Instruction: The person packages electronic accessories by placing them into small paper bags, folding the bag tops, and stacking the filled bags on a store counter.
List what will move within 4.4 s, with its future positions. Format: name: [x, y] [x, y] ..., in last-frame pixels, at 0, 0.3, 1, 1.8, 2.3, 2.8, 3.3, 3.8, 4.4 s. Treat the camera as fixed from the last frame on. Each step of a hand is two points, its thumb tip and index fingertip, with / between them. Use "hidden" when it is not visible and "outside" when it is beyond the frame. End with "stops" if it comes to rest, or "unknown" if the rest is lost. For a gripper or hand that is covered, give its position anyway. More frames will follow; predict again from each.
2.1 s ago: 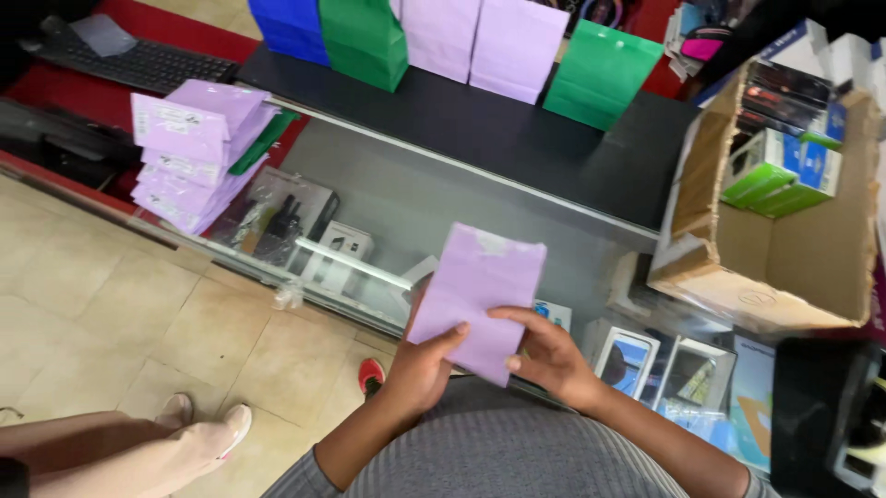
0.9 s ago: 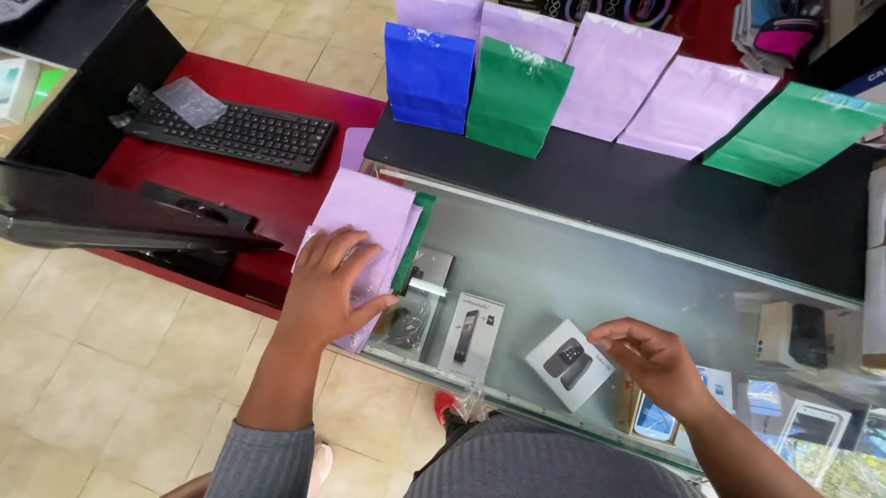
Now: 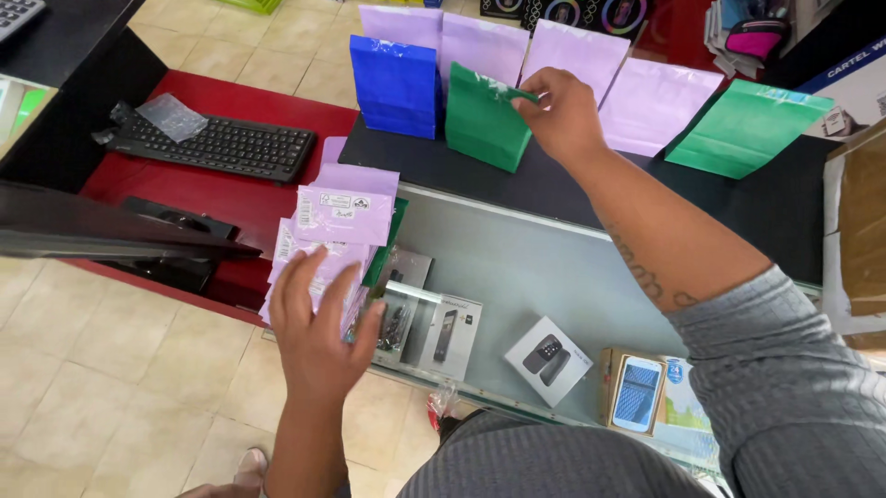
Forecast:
green paper bag: [487, 119] [542, 176] [601, 330] [563, 324] [559, 313] [567, 310] [574, 307] [582, 306] [658, 367]
left hand: [375, 299]/[356, 270] [373, 272]/[345, 242] [482, 236]/[491, 205] [589, 403]/[619, 346] [619, 420]/[619, 341] [612, 421]/[618, 343] [612, 420]/[629, 340] [611, 421]/[634, 337] [684, 427]/[675, 407]
right hand: [519, 100]/[525, 99] [582, 155]/[582, 142] [669, 387]/[654, 373] [633, 385]/[637, 367] [632, 385]/[635, 371] [624, 388]/[628, 377] [628, 389]/[631, 375] [631, 382]/[635, 372] [688, 368]/[682, 380]

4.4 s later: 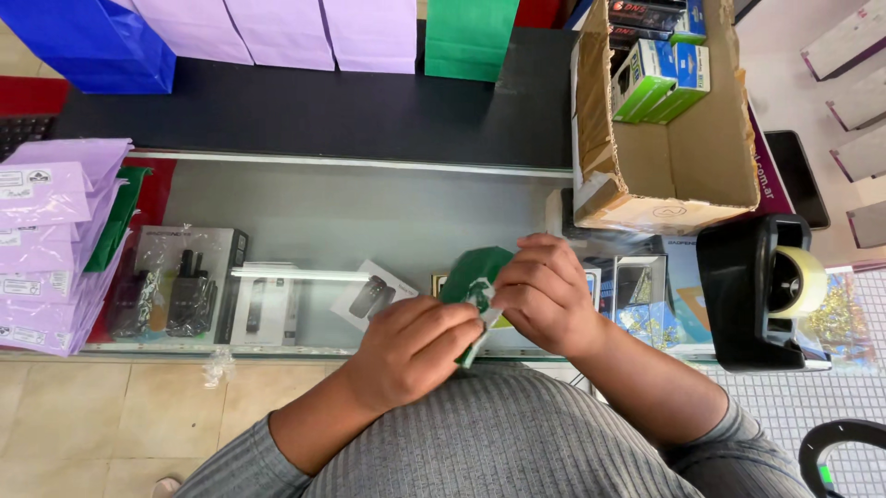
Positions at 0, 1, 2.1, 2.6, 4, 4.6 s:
green paper bag: [473, 290] [484, 334] [509, 334] [519, 342] [487, 287] [482, 307]
left hand: [488, 341]/[481, 324] [506, 303]/[491, 307] [514, 323]/[518, 297] [514, 301]/[503, 307] [474, 267]/[482, 277] [476, 283]/[485, 291]
right hand: [493, 285]/[493, 296] [490, 285]/[490, 286] [521, 281]/[512, 284] [521, 299]/[515, 296] [483, 286]/[497, 249] [500, 266]/[510, 284]

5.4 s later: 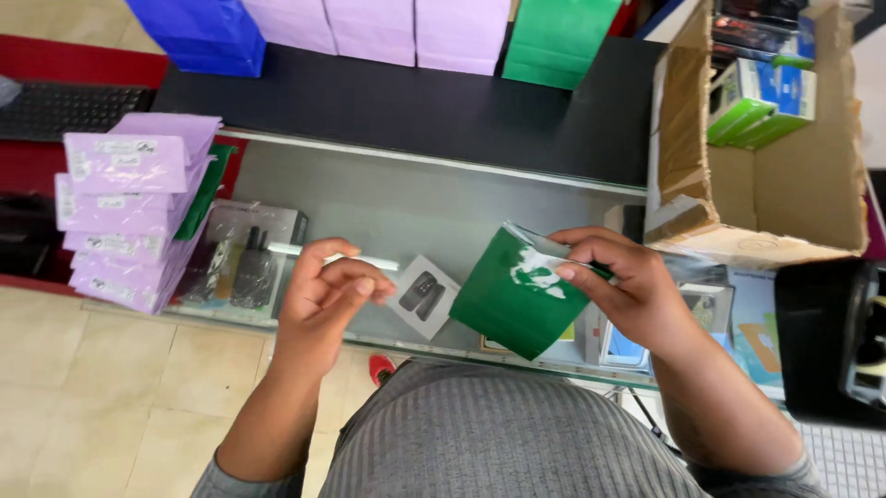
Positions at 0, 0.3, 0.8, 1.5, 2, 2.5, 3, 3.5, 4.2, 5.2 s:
green paper bag: [523, 293] [524, 290] [514, 296] [500, 316] [461, 305] [480, 300] [488, 308] [492, 322] [504, 308] [485, 316]
left hand: [367, 286]/[352, 263] [260, 339]/[230, 326] [281, 325]/[236, 345] [486, 322]/[475, 324] [465, 317]/[461, 314] [486, 320]/[486, 310] [500, 303]/[488, 319] [501, 322]/[492, 335] [354, 334]/[359, 325] [294, 336]/[294, 334]
right hand: [562, 267]/[569, 278] [567, 265]/[572, 275] [550, 285]/[554, 286] [533, 351]/[533, 300] [502, 343]/[482, 314] [506, 325]/[506, 310] [512, 321]/[510, 317] [510, 315]/[518, 325] [541, 276]/[541, 284] [532, 273]/[534, 281]

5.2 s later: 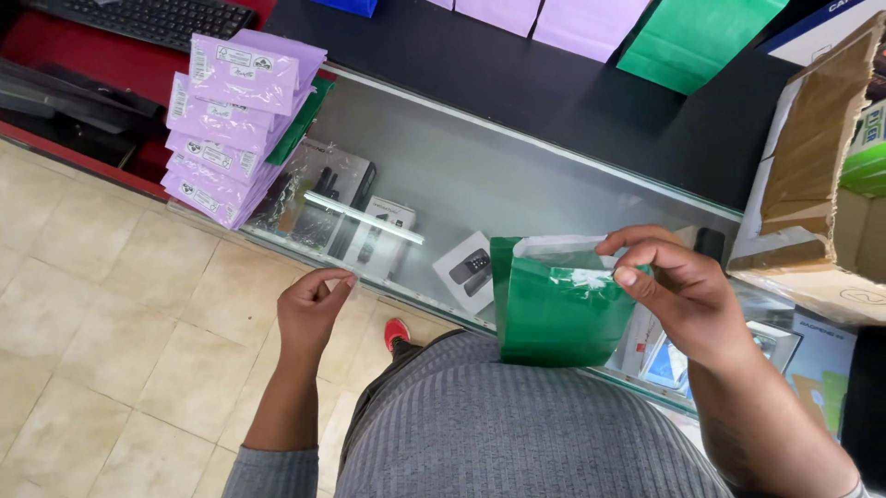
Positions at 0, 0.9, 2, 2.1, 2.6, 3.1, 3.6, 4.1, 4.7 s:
green paper bag: [559, 303] [564, 265] [708, 302] [602, 245] [438, 245] [434, 241] [424, 241] [472, 183] [568, 256]
small green, blue and white product box: hidden [571, 258] [675, 369] [657, 346] [696, 302] outside [870, 120] [864, 129] [864, 129]
left hand: [352, 280]/[352, 278] [437, 321]/[443, 300] [654, 344]/[672, 172] [552, 276]/[525, 99] [391, 218]/[374, 158] [383, 224]/[374, 163] [377, 223]/[366, 172] [430, 218]/[401, 183] [522, 290]/[521, 258]
right hand: [621, 271]/[621, 279] [591, 282]/[595, 277] [702, 298]/[640, 297] [721, 307]/[650, 296] [676, 338]/[751, 270] outside [829, 163]/[884, 82] [837, 153]/[885, 123] [579, 305]/[582, 268]

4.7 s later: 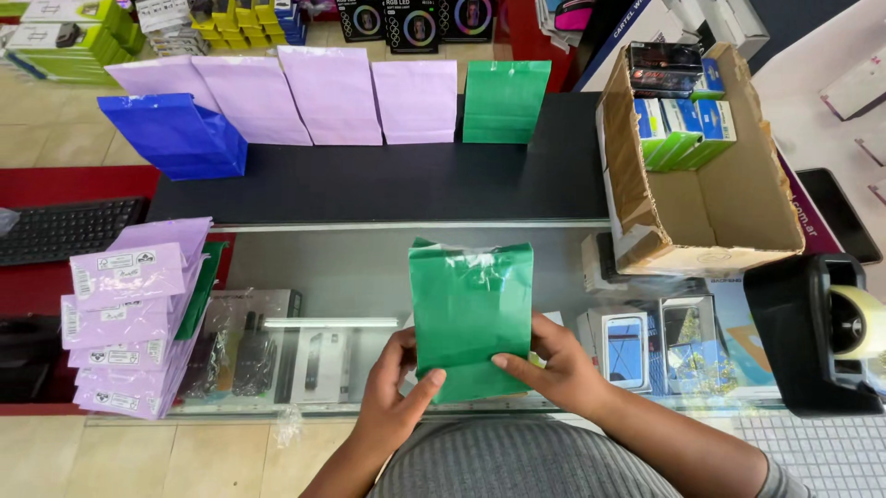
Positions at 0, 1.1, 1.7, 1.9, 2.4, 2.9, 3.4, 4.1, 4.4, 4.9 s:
green paper bag: [471, 321] [459, 352] [476, 363] [477, 346] [461, 360] [411, 369] [257, 295] [199, 265] [219, 279] [219, 274]
stack of flat lilac and green paper bags: [138, 325] [138, 325] [138, 325] [138, 325] [138, 325] [138, 325] [138, 325] [185, 329] [216, 332] [245, 320]
left hand: [438, 369]/[433, 337] [436, 381]/[432, 346] [443, 430]/[438, 344] [459, 430]/[430, 343] [423, 381]/[423, 346] [375, 382]/[372, 372] [198, 358]/[181, 333] [187, 399]/[100, 339] [225, 380]/[141, 347] [259, 375]/[189, 339]
right hand: [498, 359]/[489, 325] [487, 350]/[488, 327] [513, 308]/[512, 283] [515, 309]/[524, 294] [477, 315]/[469, 306] [430, 304]/[435, 287] [288, 317]/[285, 303] [201, 271]/[231, 262] [219, 300]/[268, 254] [216, 305]/[257, 252]

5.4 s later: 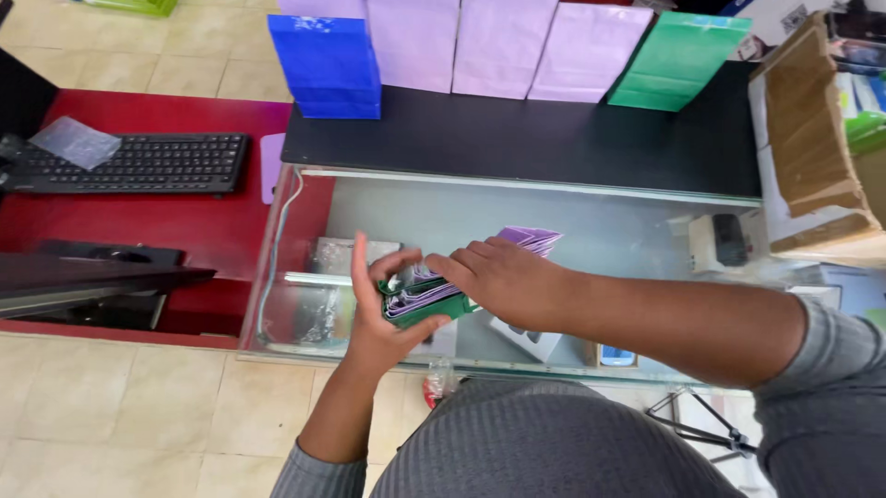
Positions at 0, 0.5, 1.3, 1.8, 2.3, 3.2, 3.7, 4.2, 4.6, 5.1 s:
green paper bag: [432, 311] [508, 327] [545, 321] [546, 317] [548, 318] [558, 307] [567, 313] [552, 336] [510, 330] [382, 288]
stack of flat lilac and green paper bags: [457, 284] [515, 281] [550, 295] [560, 296] [559, 292] [567, 277] [580, 284] [560, 313] [517, 311] [387, 279]
left hand: [450, 324]/[364, 242] [479, 329]/[468, 281] [524, 338]/[436, 278] [517, 326]/[484, 300] [509, 327]/[480, 309] [505, 311]/[460, 295] [521, 305]/[499, 280] [496, 329]/[457, 311] [430, 298]/[426, 308] [354, 235]/[337, 237]
right hand: [482, 290]/[433, 252] [582, 322]/[568, 191] [558, 325]/[562, 257] [561, 302]/[576, 280] [563, 305]/[581, 288] [577, 295]/[607, 277] [571, 300]/[580, 279] [596, 339]/[588, 320] [548, 320]/[561, 323] [401, 283]/[408, 314]

